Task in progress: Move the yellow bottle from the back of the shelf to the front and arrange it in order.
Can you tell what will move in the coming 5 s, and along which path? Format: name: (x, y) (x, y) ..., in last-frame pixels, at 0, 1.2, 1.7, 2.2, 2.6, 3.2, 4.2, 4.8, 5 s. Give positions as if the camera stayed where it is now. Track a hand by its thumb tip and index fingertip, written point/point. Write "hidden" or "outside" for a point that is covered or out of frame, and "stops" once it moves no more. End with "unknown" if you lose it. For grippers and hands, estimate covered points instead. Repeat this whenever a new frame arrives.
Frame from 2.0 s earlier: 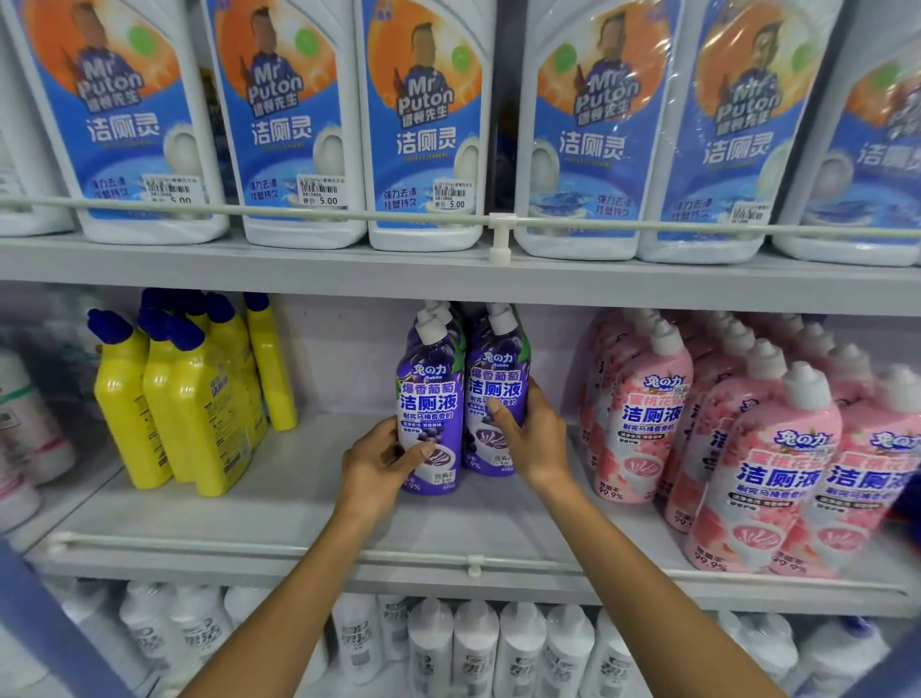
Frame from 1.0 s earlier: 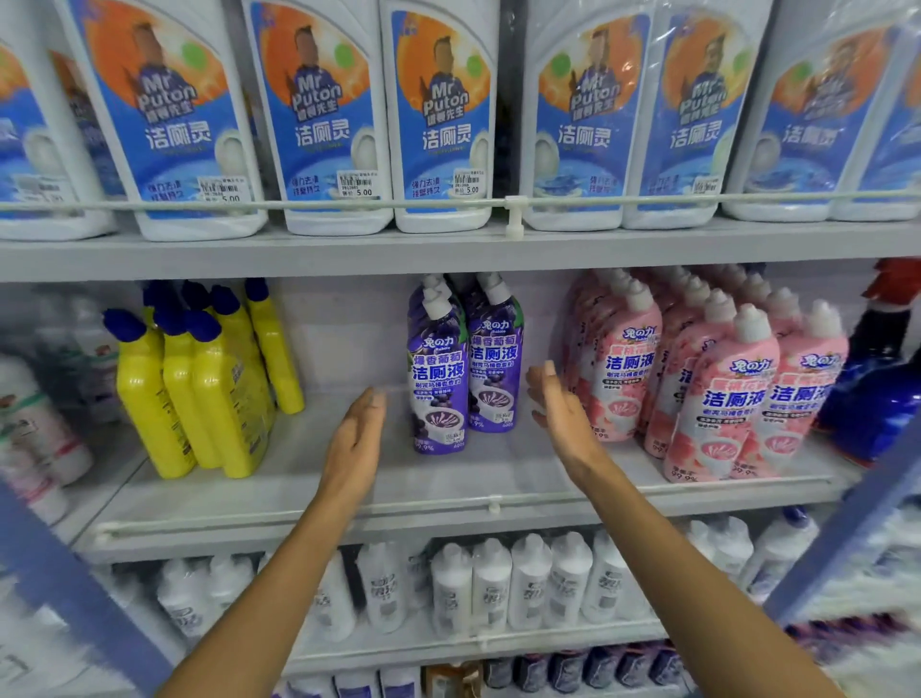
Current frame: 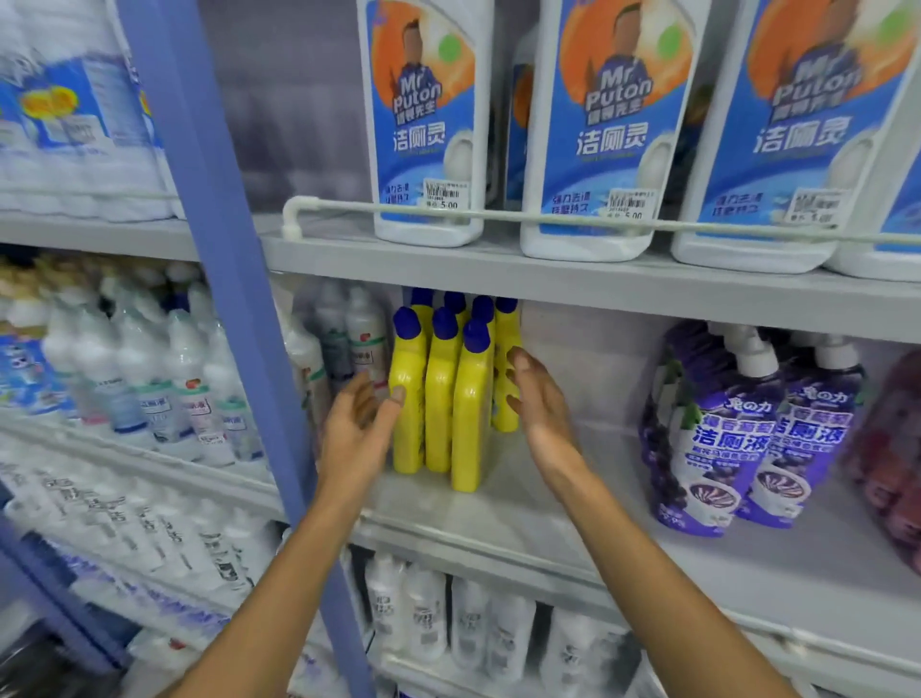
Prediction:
yellow bottle with blue cap: (472, 410) (560, 442) (584, 427) (611, 404) (607, 394) (593, 385) (588, 376) stops
yellow bottle with blue cap: (407, 396) (476, 434) (540, 419) (559, 393) (554, 375) (535, 370) stops
left hand: (403, 390)/(378, 373) (500, 436)/(487, 405) (549, 439)/(532, 391) (589, 414)/(558, 382) (590, 380)/(538, 361) (568, 375)/(510, 354) (551, 384)/(514, 351) (545, 379)/(522, 351) (540, 370)/(530, 351)
right hand: (516, 353)/(501, 345) (557, 429)/(580, 388) (577, 430)/(606, 412) (615, 408)/(638, 399) (620, 393)/(643, 376) (595, 384)/(619, 371) (585, 373)/(609, 367) (592, 383)/(612, 370) (597, 380)/(608, 372)

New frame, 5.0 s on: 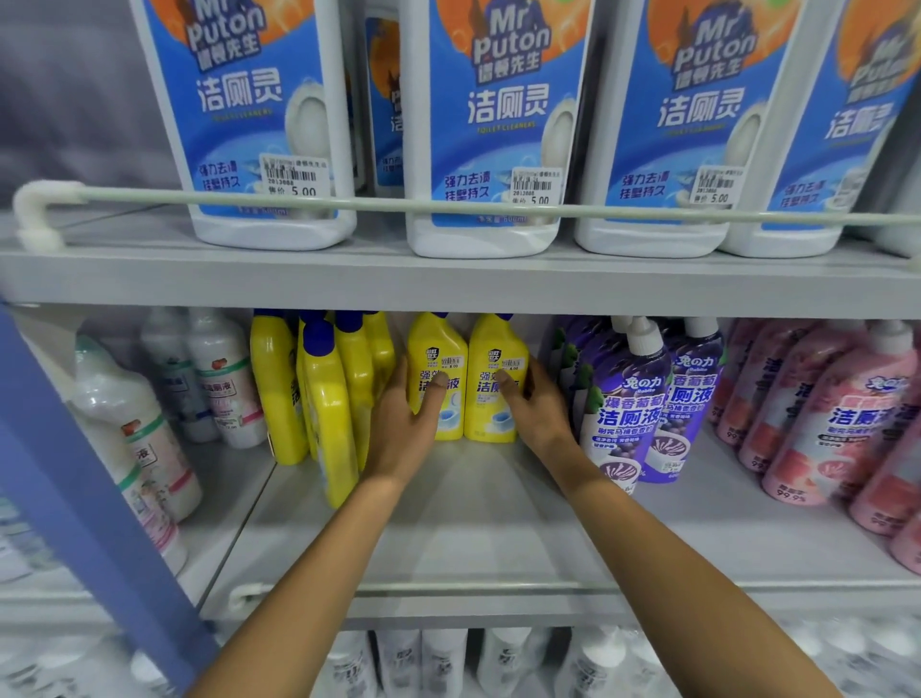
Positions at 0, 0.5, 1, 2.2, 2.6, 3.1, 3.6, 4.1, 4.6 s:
yellow bottle with blue cap: (495, 379) (479, 387) (486, 354) stops
yellow bottle with blue cap: (436, 376) (392, 386) stops
yellow bottle with blue cap: (330, 416) (330, 416) (325, 418) (382, 429) (418, 407) (438, 395) (435, 386) stops
yellow bottle with blue cap: (358, 387) (358, 387) (345, 395) (460, 432) (492, 417) (503, 397) stops
yellow bottle with blue cap: (381, 357) (381, 357) (381, 357) (381, 357) (381, 357) (381, 357) (381, 357) (390, 381) (387, 384)
left hand: (441, 374)/(427, 354) (274, 417)/(300, 398) (351, 402)/(327, 385) (412, 464)/(374, 419) (462, 429)/(399, 394) (456, 433)/(420, 408) (446, 419)/(418, 400) (388, 326)/(371, 328) (385, 342)/(363, 323)
right hand: (498, 373)/(507, 363) (503, 372)/(505, 381) (368, 340)/(371, 340) (481, 419)/(482, 386) (494, 410)/(520, 409) (512, 396)/(530, 379) (509, 394)/(520, 366) stops

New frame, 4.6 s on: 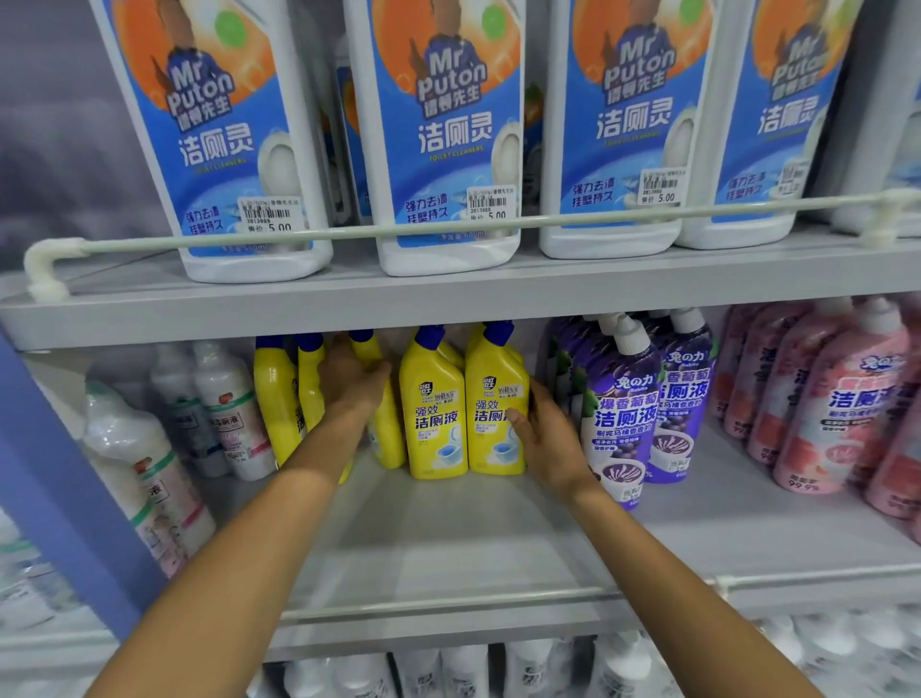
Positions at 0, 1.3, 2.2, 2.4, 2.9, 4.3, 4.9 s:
yellow bottle with blue cap: (497, 402) (483, 399) (485, 394) (484, 395) (477, 396) (420, 403) (420, 403)
yellow bottle with blue cap: (380, 403) (426, 423) (426, 413) (424, 412) (414, 411) (376, 394) (376, 394)
yellow bottle with blue cap: (314, 389) (314, 389) (314, 389) (314, 389) (314, 389) (314, 389) (318, 409)
left hand: (382, 364)/(360, 348) (451, 453)/(414, 407) (461, 442)/(424, 388) (457, 437)/(425, 387) (452, 442)/(423, 398) (227, 420)/(258, 408) (289, 387)/(286, 393)
right hand: (508, 406)/(513, 377) (501, 406)/(510, 381) (474, 375)/(514, 350) (474, 376)/(513, 351) (470, 378)/(505, 351) (451, 407)/(436, 379) (292, 371)/(307, 365)

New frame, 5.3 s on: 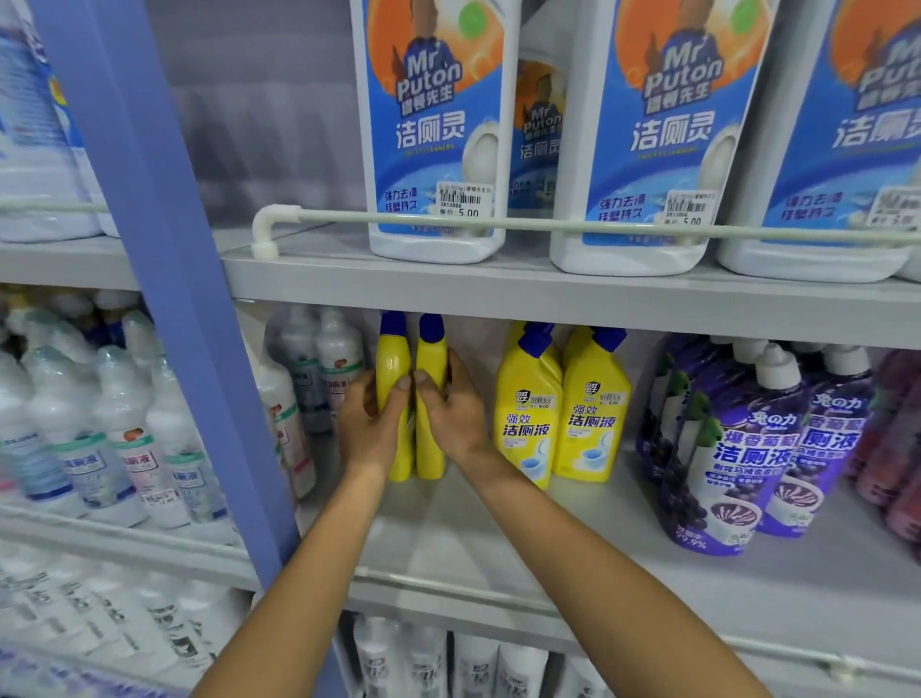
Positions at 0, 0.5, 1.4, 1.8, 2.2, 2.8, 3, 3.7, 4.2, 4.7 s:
yellow bottle with blue cap: (528, 409) (528, 409) (528, 409) (528, 409) (528, 409) (528, 409) (528, 409) (524, 365) (485, 361) (485, 362)
yellow bottle with blue cap: (394, 399) (476, 456) (538, 453) (536, 450) (525, 440) (526, 436) (527, 437) (512, 433) (477, 429) (475, 428)
yellow bottle with blue cap: (430, 399) (520, 461) (604, 451) (605, 447) (602, 432) (597, 429) (597, 428) (584, 425) (546, 418) (545, 417)
left hand: (407, 378)/(397, 378) (494, 454)/(466, 403) (542, 471)/(516, 428) (544, 479)/(522, 447) (513, 464)/(506, 420) (532, 449)/(499, 395) (531, 448)/(501, 400) (508, 445)/(488, 418) (473, 443)/(456, 416) (440, 361)/(448, 363)
right hand: (418, 373)/(428, 361) (518, 437)/(527, 401) (617, 431)/(614, 400) (609, 436)/(632, 409) (616, 414)/(632, 383) (603, 413)/(623, 392) (605, 413)/(622, 393) (595, 414)/(612, 389) (556, 406)/(574, 382) (590, 383)/(597, 377)

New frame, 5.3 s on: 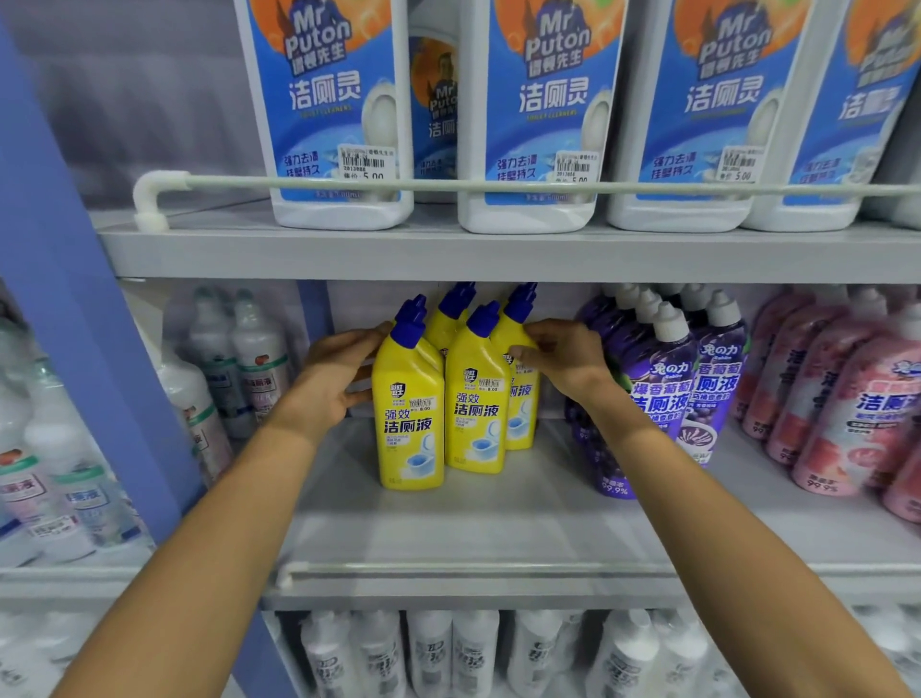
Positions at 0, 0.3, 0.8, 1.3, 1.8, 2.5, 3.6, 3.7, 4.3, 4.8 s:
yellow bottle with blue cap: hidden (524, 355) (524, 355) (524, 355) (521, 366) (508, 357) (482, 324) (482, 324) (482, 324) hidden
yellow bottle with blue cap: hidden (453, 315) (453, 315) (453, 315) (453, 315) (436, 318) (422, 320) (422, 320) (422, 320) hidden
yellow bottle with blue cap: (517, 368) (499, 363) (494, 351) (490, 341) (490, 341) (490, 341) (490, 341) (490, 341) (490, 341) hidden
left hand: (392, 320)/(394, 335) (393, 322)/(391, 339) (395, 313)/(399, 341) (393, 318)/(413, 330) (406, 268)/(418, 289) (395, 281)/(413, 304) (375, 331)/(413, 340) (374, 332)/(414, 340) (413, 363)/(409, 345) (439, 425)/(400, 365)
right hand: (511, 355)/(525, 339) (497, 351)/(502, 335) (490, 337)/(494, 343) (477, 389)/(503, 350) (517, 308)/(533, 331) (485, 312)/(499, 320) (512, 337)/(479, 356) (512, 337)/(479, 356) (482, 356)/(493, 344) (461, 397)/(487, 364)

